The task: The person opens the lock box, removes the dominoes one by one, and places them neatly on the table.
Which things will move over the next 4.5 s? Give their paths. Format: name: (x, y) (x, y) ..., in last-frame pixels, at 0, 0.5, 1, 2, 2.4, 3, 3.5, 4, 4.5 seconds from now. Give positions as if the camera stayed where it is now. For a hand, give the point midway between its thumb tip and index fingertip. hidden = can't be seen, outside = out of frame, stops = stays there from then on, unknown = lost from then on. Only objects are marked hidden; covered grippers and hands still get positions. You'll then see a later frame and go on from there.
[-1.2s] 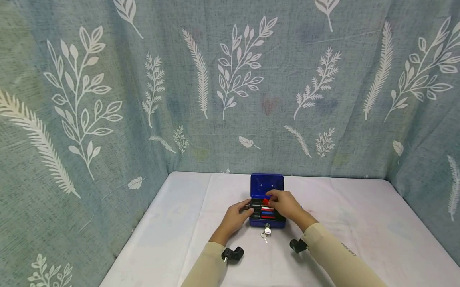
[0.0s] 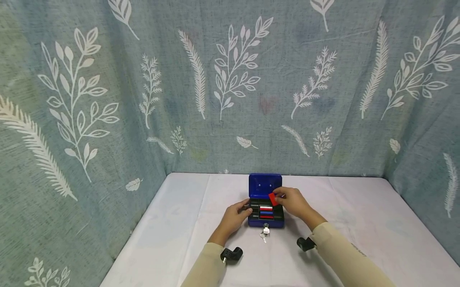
red domino: (273, 199) (279, 200) (286, 200) (298, 205) (302, 207) (306, 210) stops
right hand: (265, 195) (272, 196) (278, 197) (291, 202) (294, 204) (298, 205) stops

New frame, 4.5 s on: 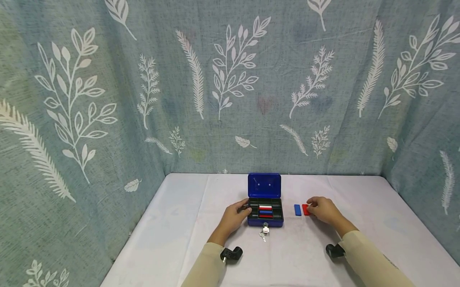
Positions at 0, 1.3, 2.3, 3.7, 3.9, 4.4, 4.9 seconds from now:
right hand: (299, 206) (292, 202) (271, 197) (255, 201) stops

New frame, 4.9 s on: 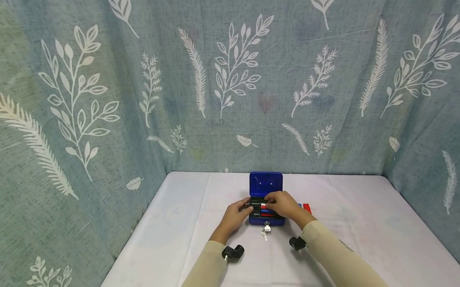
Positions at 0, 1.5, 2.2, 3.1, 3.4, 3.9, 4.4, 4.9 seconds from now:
white domino: (264, 205) (269, 200) (273, 198) (288, 199) (293, 199) (300, 201) (306, 202) (311, 203)
right hand: (256, 203) (259, 197) (265, 194) (279, 193) (284, 195) (292, 196) (297, 198) (302, 200)

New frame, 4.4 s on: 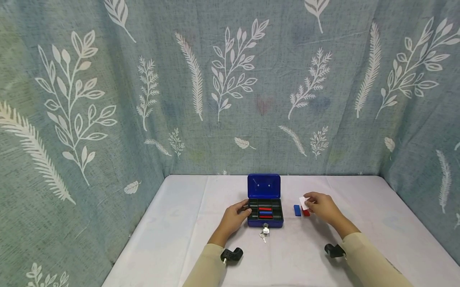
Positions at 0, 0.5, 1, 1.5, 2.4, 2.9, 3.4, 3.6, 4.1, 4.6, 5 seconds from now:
white domino: (304, 203) (309, 204) (312, 207) stops
right hand: (295, 200) (300, 201) (304, 204) (305, 205) (307, 206) (306, 207) (306, 208) (307, 207) (301, 204) (292, 202) (288, 200)

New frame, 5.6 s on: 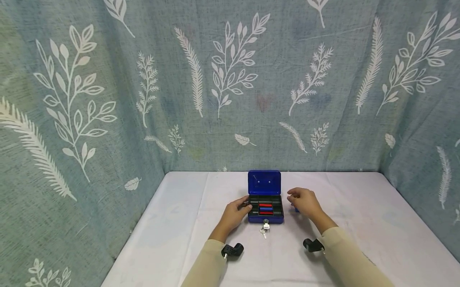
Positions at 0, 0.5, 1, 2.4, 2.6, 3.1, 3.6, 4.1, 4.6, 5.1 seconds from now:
right hand: (279, 195) (269, 195) (265, 197) (255, 201) (255, 202) (255, 203) (256, 198) (258, 196) (260, 195) (265, 196)

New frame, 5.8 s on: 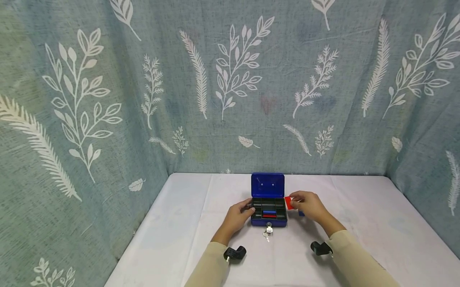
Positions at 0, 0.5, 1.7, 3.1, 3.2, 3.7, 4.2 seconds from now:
red domino: (289, 203) (297, 204) (314, 206) (326, 210) stops
right hand: (281, 199) (288, 200) (307, 204) (319, 207) stops

